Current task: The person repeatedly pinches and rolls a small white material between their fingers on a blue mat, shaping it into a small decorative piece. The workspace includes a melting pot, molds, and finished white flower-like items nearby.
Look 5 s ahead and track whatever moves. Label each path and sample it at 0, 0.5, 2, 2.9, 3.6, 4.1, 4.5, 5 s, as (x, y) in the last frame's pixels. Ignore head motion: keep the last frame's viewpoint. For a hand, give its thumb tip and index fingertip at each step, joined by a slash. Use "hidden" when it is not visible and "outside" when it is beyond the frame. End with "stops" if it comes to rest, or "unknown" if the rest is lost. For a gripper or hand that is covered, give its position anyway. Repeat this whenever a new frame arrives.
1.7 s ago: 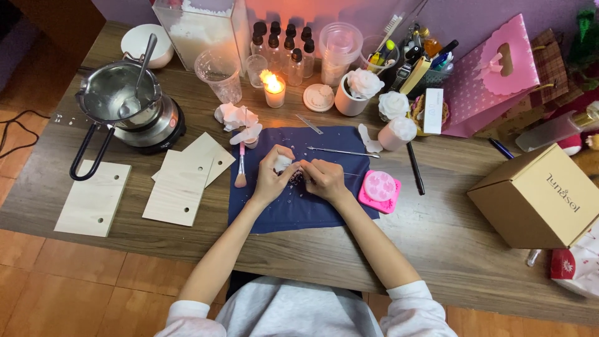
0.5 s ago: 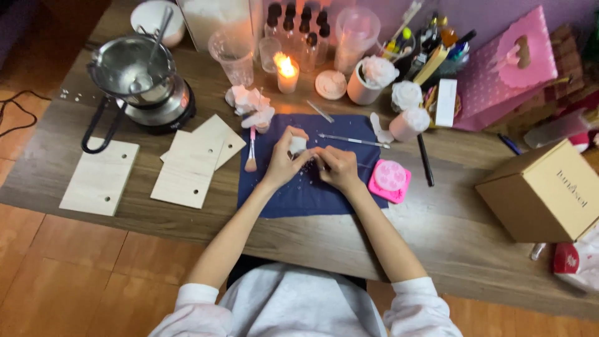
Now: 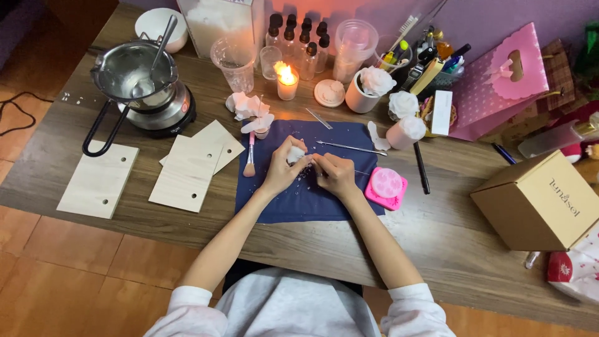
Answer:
left hand: (311, 157)/(305, 150) (314, 156)/(301, 144) (304, 147)/(304, 149) (302, 145)/(299, 149) (284, 137)/(296, 137) (310, 157)/(304, 137) (310, 154)/(302, 138) (311, 159)/(301, 141)

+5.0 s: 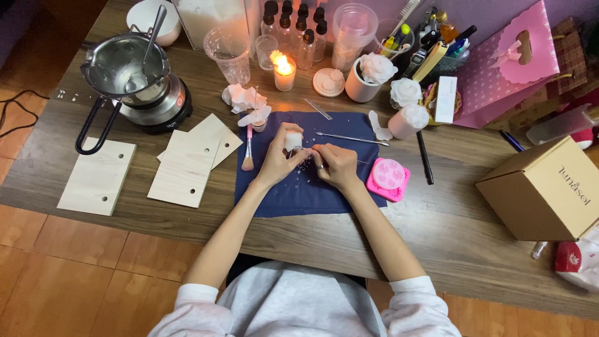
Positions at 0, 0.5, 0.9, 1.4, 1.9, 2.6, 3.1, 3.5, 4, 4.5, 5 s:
left hand: (311, 151)/(301, 132) (308, 150)/(299, 136) (310, 150)/(301, 139) (313, 151)/(301, 145) (309, 150)/(299, 137) (311, 149)/(301, 135) (309, 151)/(303, 137) (311, 150)/(303, 142) (310, 149)/(300, 136) (310, 151)/(302, 140) (312, 150)/(303, 143)

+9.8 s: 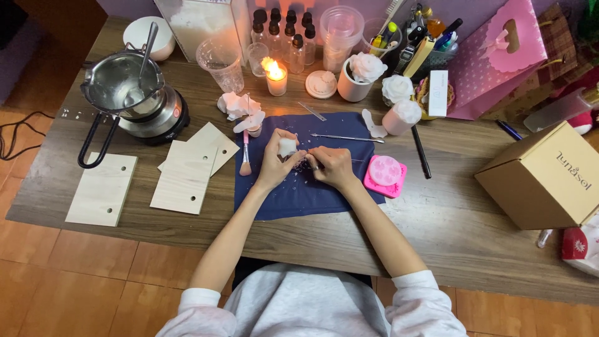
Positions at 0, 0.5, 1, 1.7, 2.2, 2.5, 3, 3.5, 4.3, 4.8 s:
left hand: (306, 151)/(294, 140) (306, 152)/(296, 144) (306, 153)/(297, 145) (306, 152)/(296, 146) (306, 151)/(296, 147) (306, 149)/(295, 150) (293, 138)/(285, 134) (286, 143)/(288, 133) (305, 151)/(293, 132) (306, 150)/(297, 141)

